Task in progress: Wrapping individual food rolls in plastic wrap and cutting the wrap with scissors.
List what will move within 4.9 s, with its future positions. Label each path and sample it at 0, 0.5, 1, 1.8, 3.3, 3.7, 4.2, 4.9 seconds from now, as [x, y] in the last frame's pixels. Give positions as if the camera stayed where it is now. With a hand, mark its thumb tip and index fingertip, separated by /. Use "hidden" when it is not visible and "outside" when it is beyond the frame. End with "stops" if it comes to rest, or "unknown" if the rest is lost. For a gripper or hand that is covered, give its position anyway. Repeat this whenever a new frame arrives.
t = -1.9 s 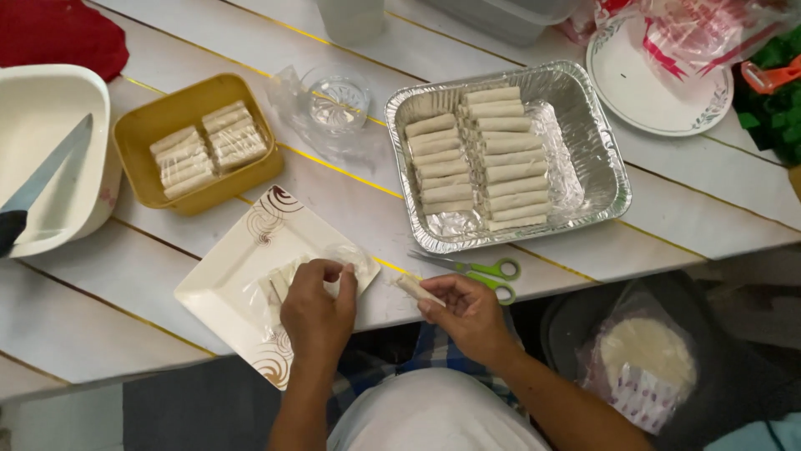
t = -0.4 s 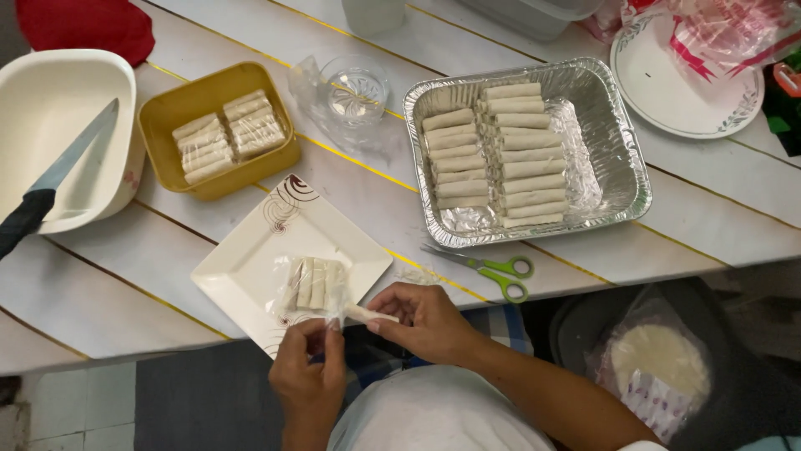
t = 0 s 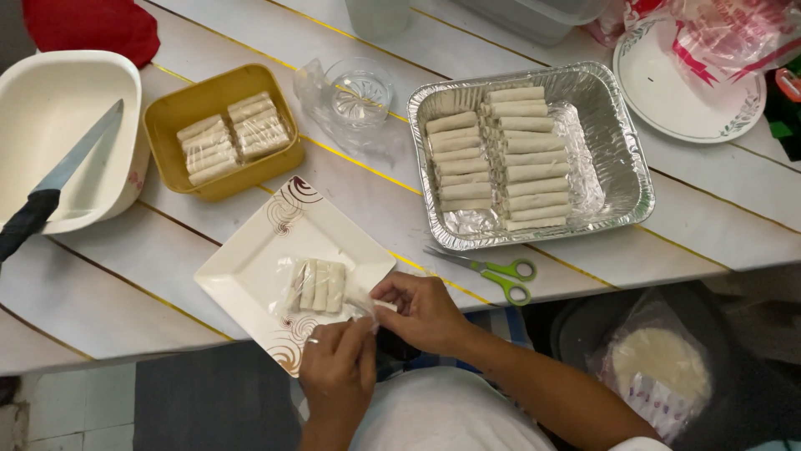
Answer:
white spring roll: [368, 303] [363, 289] [359, 294] [356, 300] [355, 302] [356, 306] [358, 305] [342, 303]
left hand: [368, 326]/[370, 321] [378, 324]/[380, 315] [370, 326]/[372, 321] [380, 332]/[380, 324] [382, 341]/[376, 334] [370, 337]/[348, 309] [380, 342]/[350, 300] [372, 359]/[372, 356]
right hand: [373, 311]/[373, 303] [371, 292]/[386, 291] [381, 312]/[375, 304] [382, 313]/[363, 292] [388, 309]/[380, 305] [388, 319]/[375, 311] [384, 322]/[381, 318] [347, 340]/[367, 294]

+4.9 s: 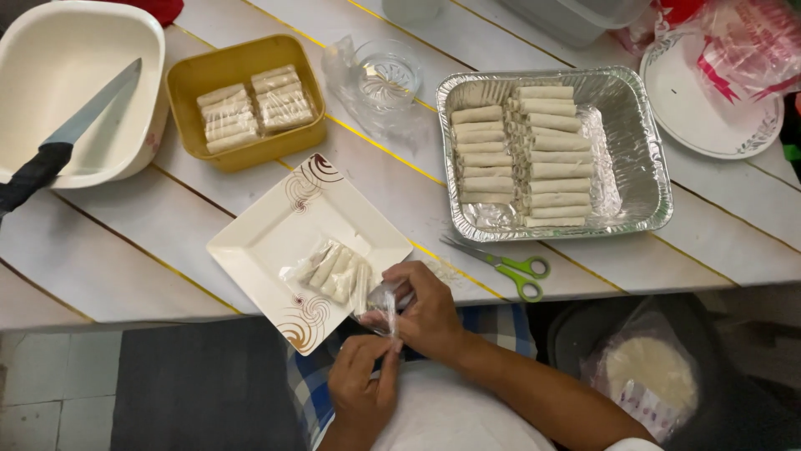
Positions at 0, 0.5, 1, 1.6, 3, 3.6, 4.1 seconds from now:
white spring roll: [362, 287] [362, 288] [363, 283] [357, 283] [355, 280] [345, 286] [344, 286]
left hand: [391, 345]/[391, 342] [405, 346]/[400, 348] [338, 290]/[312, 242] [346, 303]/[339, 255] [355, 313]/[343, 253] [333, 319]/[329, 263] [332, 322]/[329, 261]
right hand: [364, 324]/[387, 281] [366, 313]/[374, 272] [362, 313]/[359, 247] [356, 316]/[352, 255] [367, 298]/[378, 276] [360, 285]/[358, 269] [361, 285]/[356, 269]

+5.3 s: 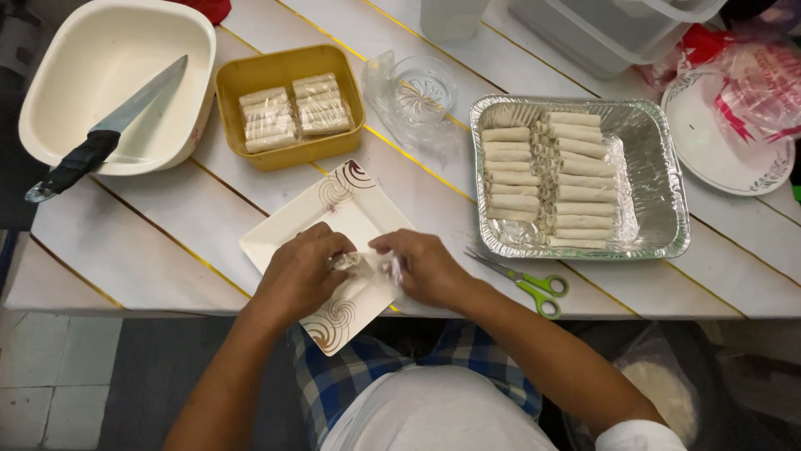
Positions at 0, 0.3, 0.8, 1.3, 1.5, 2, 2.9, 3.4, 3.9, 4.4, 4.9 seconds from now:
clear plastic bag of spring rolls: [349, 263] [351, 265] [350, 267] [347, 268] [344, 272] [341, 283] [351, 275] [349, 275] [353, 278] stops
left hand: [342, 275]/[351, 251] [345, 290]/[355, 246] [345, 281]/[354, 250] [348, 266]/[353, 249] [343, 268]/[348, 249] [342, 312]/[338, 255] [346, 300]/[329, 261] [334, 289]/[318, 249] [343, 288]/[321, 253] [348, 313]/[325, 270] [348, 312]/[321, 285]
right hand: [389, 266]/[377, 247] [400, 250]/[383, 244] [365, 275]/[365, 259] [375, 268]/[367, 255] [377, 268]/[363, 254] [369, 285]/[358, 255] [393, 270]/[381, 252] [397, 262]/[390, 256] [421, 267]/[414, 241] [400, 299]/[399, 272] [400, 282]/[402, 290]

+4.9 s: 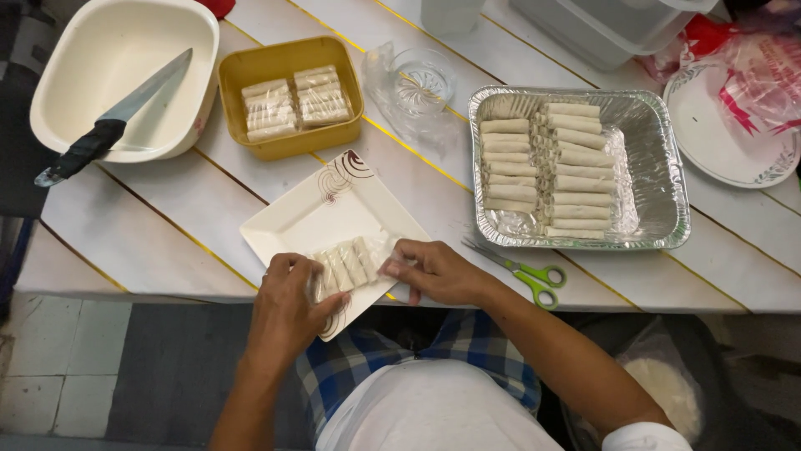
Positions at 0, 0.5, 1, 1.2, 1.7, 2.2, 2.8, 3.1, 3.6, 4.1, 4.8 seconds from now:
white spring roll: hidden hidden hidden hidden hidden hidden hidden [526, 161] [609, 105] [490, 220] [378, 266]
left hand: [342, 297]/[316, 270] [345, 297]/[320, 269] [343, 305]/[319, 269] [335, 309]/[310, 265] [332, 308]/[298, 269] [330, 305]/[301, 268] [336, 305]/[307, 266] [330, 308]/[301, 269] [320, 299]/[289, 266] [316, 285]/[295, 261] [332, 305]/[313, 274]
right hand: [392, 266]/[395, 275] [395, 268]/[402, 277] [428, 282]/[425, 253] [484, 270]/[490, 243] [585, 184]/[592, 167] [538, 172]/[520, 162] [526, 175]/[511, 159] [520, 177]/[514, 167] [595, 127]/[604, 109] [482, 255]/[481, 215] [384, 286]/[388, 258]

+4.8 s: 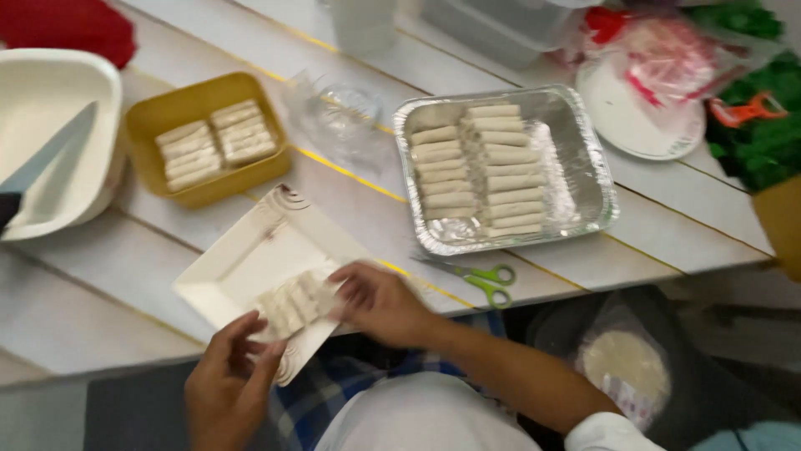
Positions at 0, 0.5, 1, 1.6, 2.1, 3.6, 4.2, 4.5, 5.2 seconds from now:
clear plastic bag of spring rolls: [290, 307] [294, 305] [300, 302] [299, 292] [296, 278] [305, 279] [303, 276] [303, 277] [299, 282]
white spring roll: [323, 294] [316, 302] [312, 286] [300, 262] [300, 262] [300, 262] [300, 262] [293, 254] [295, 251]
left hand: [278, 344]/[255, 316] [283, 327]/[273, 300] [292, 303]/[287, 291] [283, 279]/[278, 269] [263, 259]/[257, 257] [265, 277]/[269, 265] [271, 284]/[264, 265] [271, 281]/[263, 262] [268, 282]/[263, 253]
right hand: [331, 315]/[331, 285] [317, 322]/[318, 288] [322, 307]/[324, 268] [334, 249]/[335, 244] [335, 209]/[336, 211] [303, 209]/[305, 200] [324, 237]/[302, 232] [317, 250]/[301, 234] [303, 258]/[294, 239]

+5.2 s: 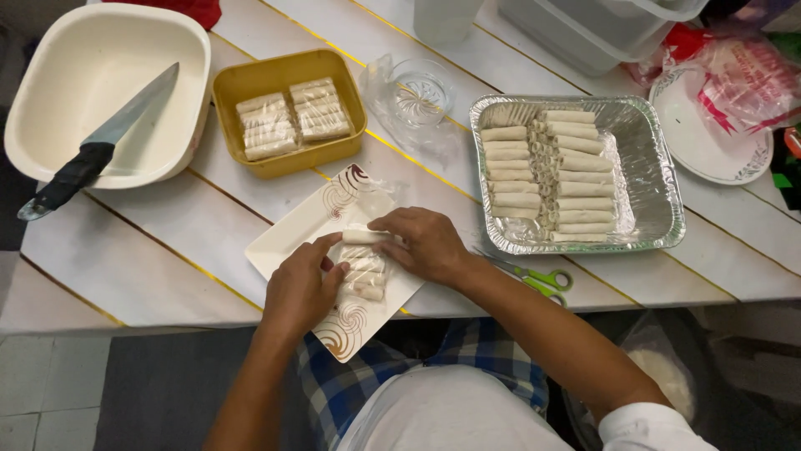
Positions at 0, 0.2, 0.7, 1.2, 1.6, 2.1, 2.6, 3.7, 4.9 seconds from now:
white spring roll: [367, 236] [363, 228] [367, 228] [368, 225] [369, 227] [368, 227] [370, 230] [401, 311] [408, 321]
left hand: [342, 263]/[335, 234] [336, 262]/[331, 231] [340, 260]/[332, 227] [340, 259]/[330, 228] [342, 258]/[330, 229] [342, 262]/[328, 228] [345, 260]/[328, 225] [402, 320]/[404, 301] [419, 333]/[421, 305]
right hand: [377, 244]/[370, 224] [378, 233]/[375, 217] [375, 221]/[373, 218] [379, 211]/[374, 215] [382, 209]/[375, 215] [377, 243]/[375, 217] [379, 239]/[376, 222] [426, 328]/[434, 300] [438, 335]/[444, 321]

